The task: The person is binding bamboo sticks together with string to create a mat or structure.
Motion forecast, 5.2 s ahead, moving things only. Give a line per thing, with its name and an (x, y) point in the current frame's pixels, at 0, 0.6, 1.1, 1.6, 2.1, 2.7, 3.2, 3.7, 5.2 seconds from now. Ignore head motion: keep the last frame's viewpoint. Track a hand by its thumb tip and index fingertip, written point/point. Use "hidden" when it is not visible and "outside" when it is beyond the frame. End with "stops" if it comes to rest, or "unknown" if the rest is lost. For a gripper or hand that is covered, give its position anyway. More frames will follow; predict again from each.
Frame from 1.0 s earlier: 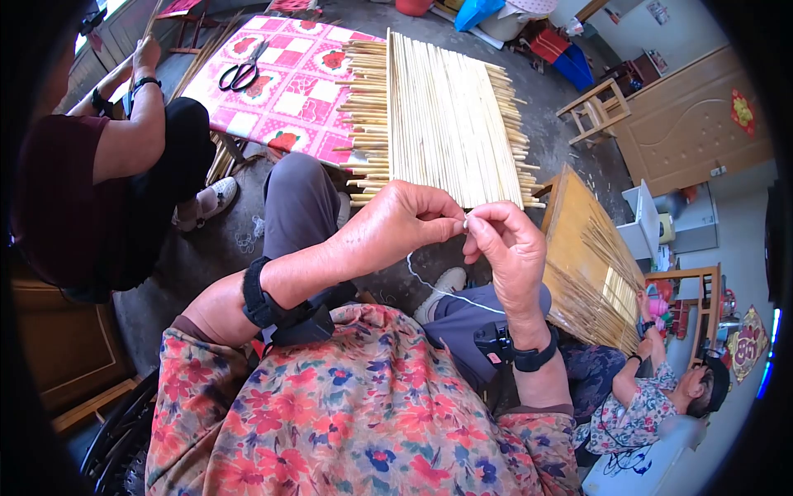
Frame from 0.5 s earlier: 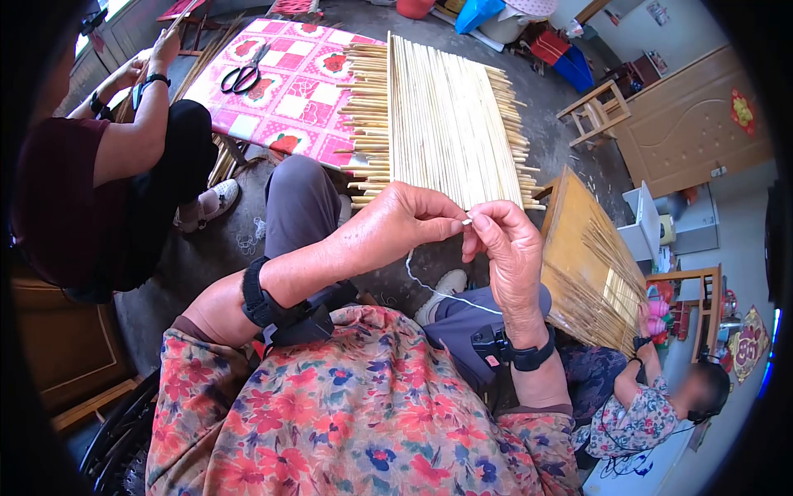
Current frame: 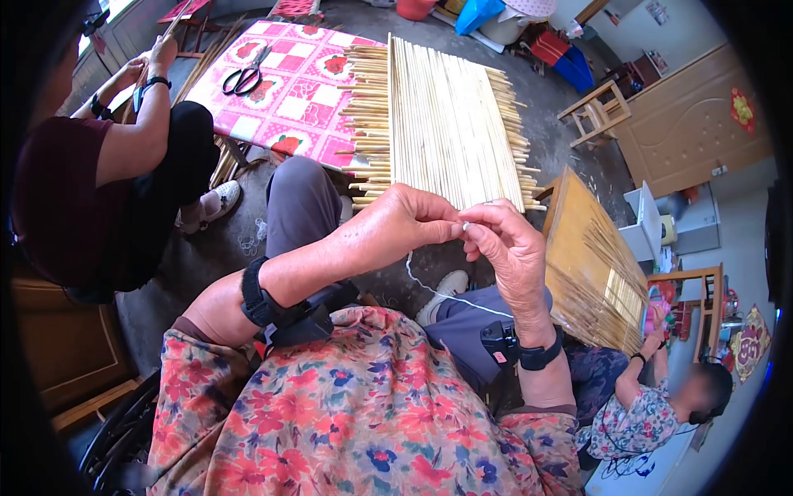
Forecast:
white string: (436, 293) (438, 296) (431, 297) (408, 293) (400, 316) (448, 293) (453, 275) (461, 287) (461, 225)
left hand: (462, 229)/(459, 236) (465, 232)/(464, 240) (459, 231)/(458, 240) (441, 224)/(447, 234) (440, 237)/(435, 240) (468, 233)/(465, 244) (456, 226)/(455, 237) (475, 245)/(464, 258) (340, 141)/(345, 142)
right hand: (470, 231)/(465, 217) (478, 229)/(470, 219) (469, 228)/(464, 220) (451, 230)/(449, 210) (457, 229)/(455, 223) (492, 239)/(491, 226) (472, 247)/(475, 227) (487, 246)/(488, 239) (528, 286)/(524, 288)

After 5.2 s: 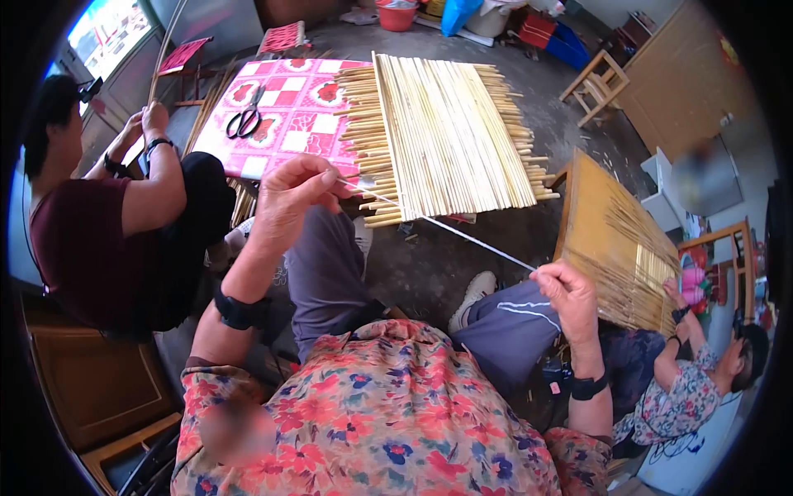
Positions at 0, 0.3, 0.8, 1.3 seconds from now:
white string: (456, 232) (511, 228) (496, 261) (483, 268)
left hand: (328, 173)/(333, 172) (292, 156)/(296, 153) (216, 155)/(218, 154) (217, 166)/(221, 166)
right hand: (537, 281)/(535, 282) (597, 276)/(596, 275) (639, 329)/(637, 329) (650, 347)/(649, 346)

